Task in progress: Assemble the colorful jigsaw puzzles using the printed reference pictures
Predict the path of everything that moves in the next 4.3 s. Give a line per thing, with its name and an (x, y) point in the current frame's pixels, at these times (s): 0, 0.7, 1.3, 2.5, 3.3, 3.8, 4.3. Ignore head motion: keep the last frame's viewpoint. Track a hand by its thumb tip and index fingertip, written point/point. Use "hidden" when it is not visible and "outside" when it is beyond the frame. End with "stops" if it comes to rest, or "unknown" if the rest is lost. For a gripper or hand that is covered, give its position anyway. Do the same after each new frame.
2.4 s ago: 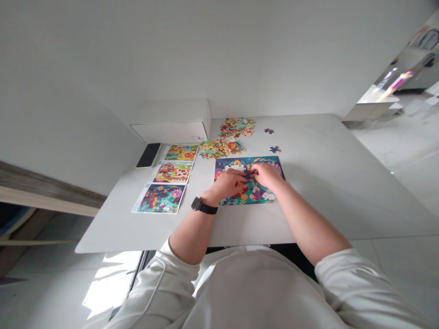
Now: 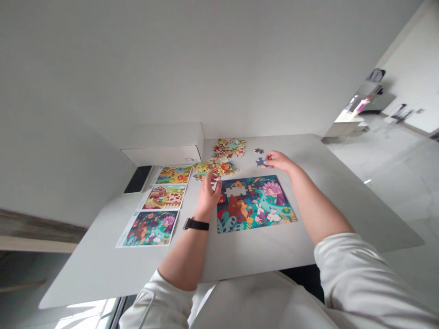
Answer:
blue puzzle piece: (261, 162) (247, 178) (238, 190) (237, 188) (242, 191) stops
left hand: (219, 181)/(216, 171) (227, 183)/(224, 181) (239, 192)/(236, 189) (238, 194)/(234, 185) (234, 195)/(236, 187) (238, 195)/(240, 190) (238, 195)/(241, 191)
right hand: (259, 164)/(266, 160) (248, 180)/(254, 179) (238, 191)/(238, 186) (240, 188)/(241, 184) (249, 181)/(249, 180) (251, 186)/(246, 185) (251, 188)/(244, 188)

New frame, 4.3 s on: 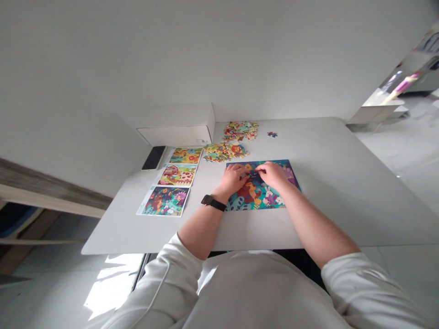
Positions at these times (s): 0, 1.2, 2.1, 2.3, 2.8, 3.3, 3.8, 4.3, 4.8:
dark purple puzzle piece: (272, 134) (272, 134) (271, 134) (271, 134) (263, 138) (249, 164) (246, 165) (245, 165) (240, 163)
left hand: (246, 177)/(250, 174) (236, 192)/(238, 173) (230, 161)/(232, 164) (229, 162)/(231, 164) (230, 162)/(231, 162) (241, 165)/(238, 169) (243, 165)/(238, 172) (243, 164)/(238, 170) (232, 158)/(230, 166)
right hand: (261, 171)/(253, 171) (252, 188)/(250, 175) (274, 135)/(276, 133) (271, 139)/(273, 138) (263, 140)/(269, 137) (250, 164)/(254, 163) (249, 167)/(251, 163) (249, 168)/(249, 165) (255, 163)/(255, 157)

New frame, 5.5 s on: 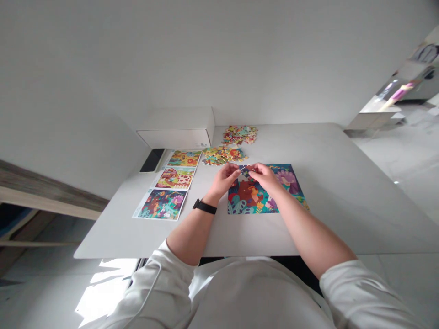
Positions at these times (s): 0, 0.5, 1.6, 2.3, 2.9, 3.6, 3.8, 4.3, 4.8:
dark blue jungle jigsaw puzzle: (265, 188) (265, 188) (265, 188) (265, 188) (265, 188) (279, 182) (292, 175) (295, 146) (296, 137)
left hand: (243, 171)/(239, 171) (243, 172)/(238, 172) (232, 177)/(236, 173) (237, 180)/(239, 178) (242, 188)/(243, 178) (249, 208)/(254, 188) (265, 198)/(269, 180) (273, 163)/(274, 156) (276, 153)/(277, 150)
right hand: (247, 173)/(249, 172) (244, 177)/(246, 174) (248, 180)/(242, 178) (248, 181)/(243, 180) (247, 185)/(240, 180) (281, 201)/(280, 185) (293, 190)/(293, 178) (296, 158)/(296, 151) (297, 148)/(297, 142)

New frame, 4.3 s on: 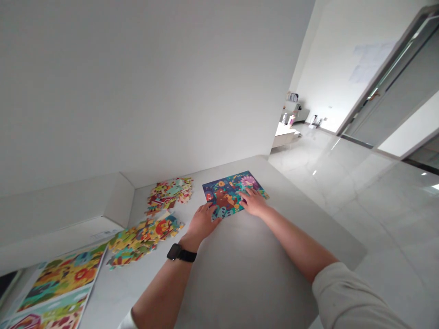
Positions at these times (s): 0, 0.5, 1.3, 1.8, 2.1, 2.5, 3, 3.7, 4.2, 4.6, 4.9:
dark blue jungle jigsaw puzzle: (234, 194) (233, 182) stops
pile of yellow puzzle pieces: (143, 239) (143, 239) (143, 239) (132, 246) (133, 247) (151, 245) (173, 242) (179, 237) (184, 235) (180, 238) (178, 240)
left hand: (219, 217)/(219, 208) (220, 203)/(221, 198) (193, 212)/(192, 201) (138, 258)/(126, 234) (147, 257)/(137, 228) (162, 252)/(154, 228) (167, 243)/(159, 226) (190, 247)/(177, 223) (178, 249)/(170, 230) (164, 263)/(162, 251) (161, 261)/(158, 250)
right hand: (240, 202)/(239, 193) (239, 189)/(238, 182) (238, 185)/(236, 179) (153, 243)/(149, 224) (144, 251)/(137, 234) (161, 249)/(154, 234) (195, 238)/(187, 226) (201, 233)/(194, 222) (220, 225)/(213, 218) (218, 226)/(214, 217) (217, 225)/(213, 214)

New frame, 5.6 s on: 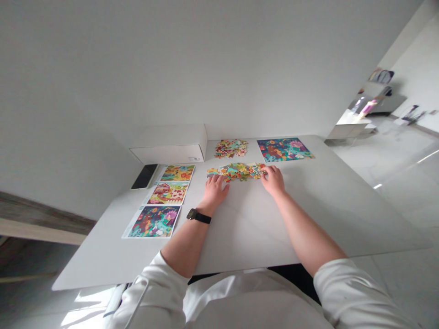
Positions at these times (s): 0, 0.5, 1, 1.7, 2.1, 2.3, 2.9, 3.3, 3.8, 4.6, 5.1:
teal and orange puzzle piece: (232, 170) (232, 170) (235, 178) (240, 179) (233, 184) (234, 187) (224, 209) (223, 215) (223, 221) stops
left hand: (227, 185)/(227, 178) (232, 186)/(234, 177) (236, 194)/(242, 191) (234, 182)/(230, 183) (235, 183)/(229, 187) (234, 185)/(229, 189) (224, 208)/(222, 203) (219, 215)/(218, 208) (220, 219)/(220, 212) (226, 195)/(227, 183) (227, 192)/(227, 180)
right hand: (263, 174)/(260, 171) (243, 189)/(238, 183) (244, 189)/(237, 182) (245, 182)/(247, 177) (238, 185)/(241, 184) (236, 187)/(242, 189) (244, 184)/(244, 185) (244, 187)/(243, 187) (244, 189)/(242, 188) (252, 185)/(253, 176) (248, 186)/(250, 175)

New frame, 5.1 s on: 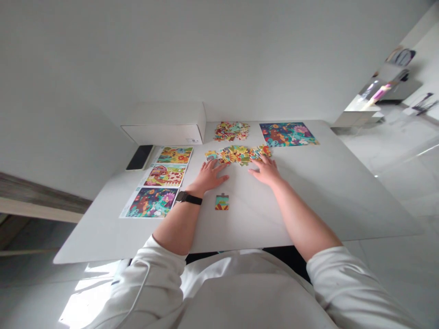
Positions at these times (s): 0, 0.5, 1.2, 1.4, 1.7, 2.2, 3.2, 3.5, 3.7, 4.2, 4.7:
teal and green puzzle piece: hidden hidden (246, 164) (249, 166) (248, 164) (249, 170) (247, 178) (238, 180) stops
left hand: (226, 177)/(227, 164) (222, 196)/(220, 194) (225, 184)/(219, 185) (224, 184)/(220, 184) (223, 183)/(221, 183) (223, 181)/(220, 181) (225, 178)/(226, 178) (231, 177)/(228, 179) stops
right hand: (248, 171)/(251, 160) (252, 172)/(249, 165) (247, 173)/(243, 169) (252, 171)/(248, 166) (251, 170)/(251, 156) (250, 174)/(248, 165) (248, 178)/(243, 172) (240, 179)/(237, 171) (239, 178)/(237, 170) (242, 170)/(241, 166) (239, 173)/(240, 170)

